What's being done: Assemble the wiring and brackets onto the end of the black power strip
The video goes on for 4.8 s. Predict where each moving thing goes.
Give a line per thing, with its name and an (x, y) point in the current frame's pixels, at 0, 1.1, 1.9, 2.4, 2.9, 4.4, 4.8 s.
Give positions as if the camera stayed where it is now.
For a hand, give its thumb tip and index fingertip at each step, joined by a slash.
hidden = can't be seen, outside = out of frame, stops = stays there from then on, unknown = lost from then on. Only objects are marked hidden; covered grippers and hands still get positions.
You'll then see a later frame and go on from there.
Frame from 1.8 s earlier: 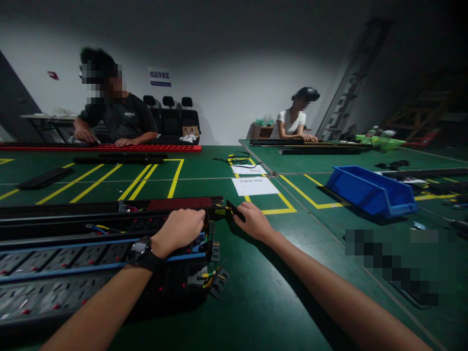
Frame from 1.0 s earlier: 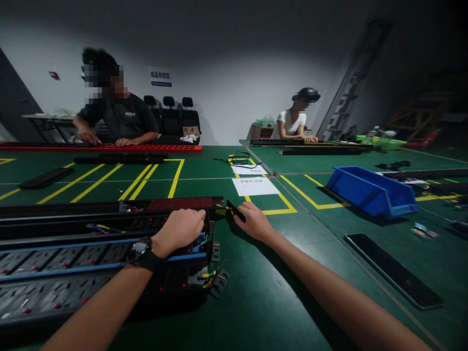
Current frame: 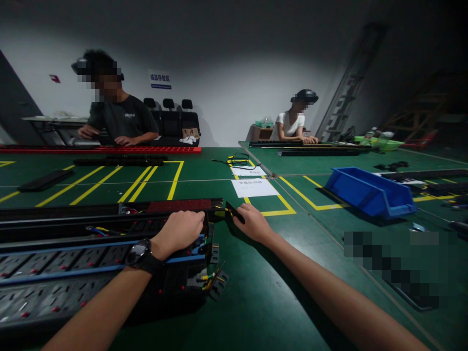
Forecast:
right hand: (235, 217)/(237, 221) (235, 217)/(237, 221) (235, 217)/(237, 220) (235, 217)/(237, 221) (235, 217)/(237, 220) (234, 290)/(217, 263) (232, 299)/(212, 283)

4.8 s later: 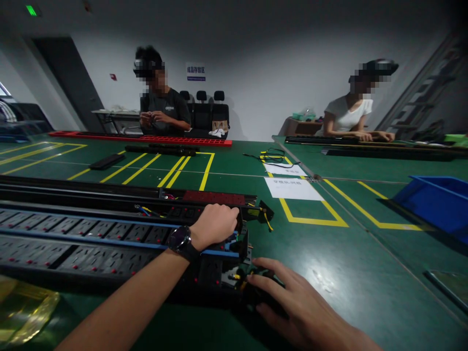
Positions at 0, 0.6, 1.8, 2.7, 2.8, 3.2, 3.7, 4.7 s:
gray metal mounting bracket: (252, 290) (260, 276) (286, 251) stops
right hand: (266, 304)/(246, 282) (278, 291)/(263, 268) (258, 290)/(245, 275) (245, 298)/(236, 283) (243, 303)/(231, 281) (255, 284)/(247, 271) (248, 293)/(243, 278) (261, 288)/(263, 291)

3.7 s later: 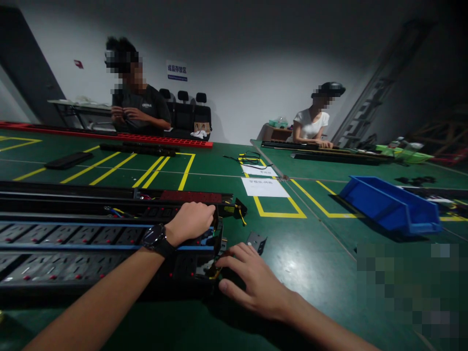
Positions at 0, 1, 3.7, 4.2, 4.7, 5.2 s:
dark metal mounting bracket: (222, 246) (222, 246) (222, 246) (223, 240) (224, 239) (270, 216)
right hand: (221, 283)/(217, 270) (233, 278)/(235, 280) (203, 327)/(191, 289) (235, 246)/(226, 247) (235, 238)/(227, 238) (279, 212)/(272, 209)

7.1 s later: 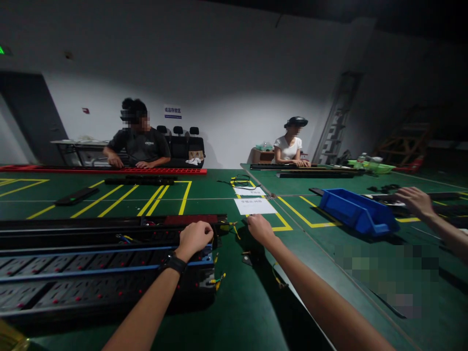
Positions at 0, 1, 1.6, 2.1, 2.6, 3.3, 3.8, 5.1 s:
black end bracket plate: (229, 225) (229, 225) (228, 232) (271, 234) (268, 234) stops
left hand: (209, 233)/(212, 236) (208, 233)/(210, 236) (207, 232)/(208, 233) (208, 228)/(207, 233) (238, 248)/(239, 250) (259, 296)/(261, 293) (209, 341)/(216, 346) outside
right hand: (252, 222)/(248, 225) (243, 237)/(244, 238) (237, 231)/(231, 229) (282, 227)/(278, 227) (276, 231)/(271, 230) (272, 230)/(269, 233) (266, 231)/(266, 233) (270, 238)/(267, 234)

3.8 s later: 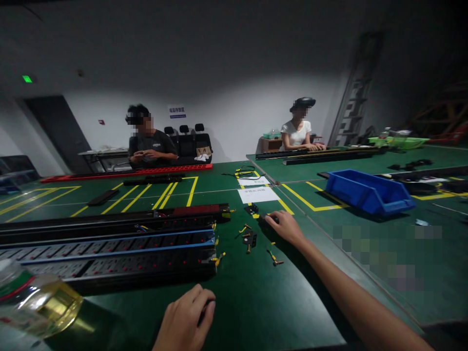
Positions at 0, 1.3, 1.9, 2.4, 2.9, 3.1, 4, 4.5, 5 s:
black end bracket plate: (266, 220) (265, 220) (264, 218) (255, 215) stops
left hand: (209, 302)/(215, 306) (256, 312)/(247, 313) (254, 302)/(249, 304) (254, 301)/(246, 304) (256, 306)/(242, 305) (255, 314)/(245, 311) (254, 313)/(251, 312) (226, 286)/(221, 289) (213, 257)/(213, 264)
right hand: (266, 217)/(267, 219) (269, 223)/(268, 220) (268, 221)/(268, 217) (261, 223)/(260, 228) stops

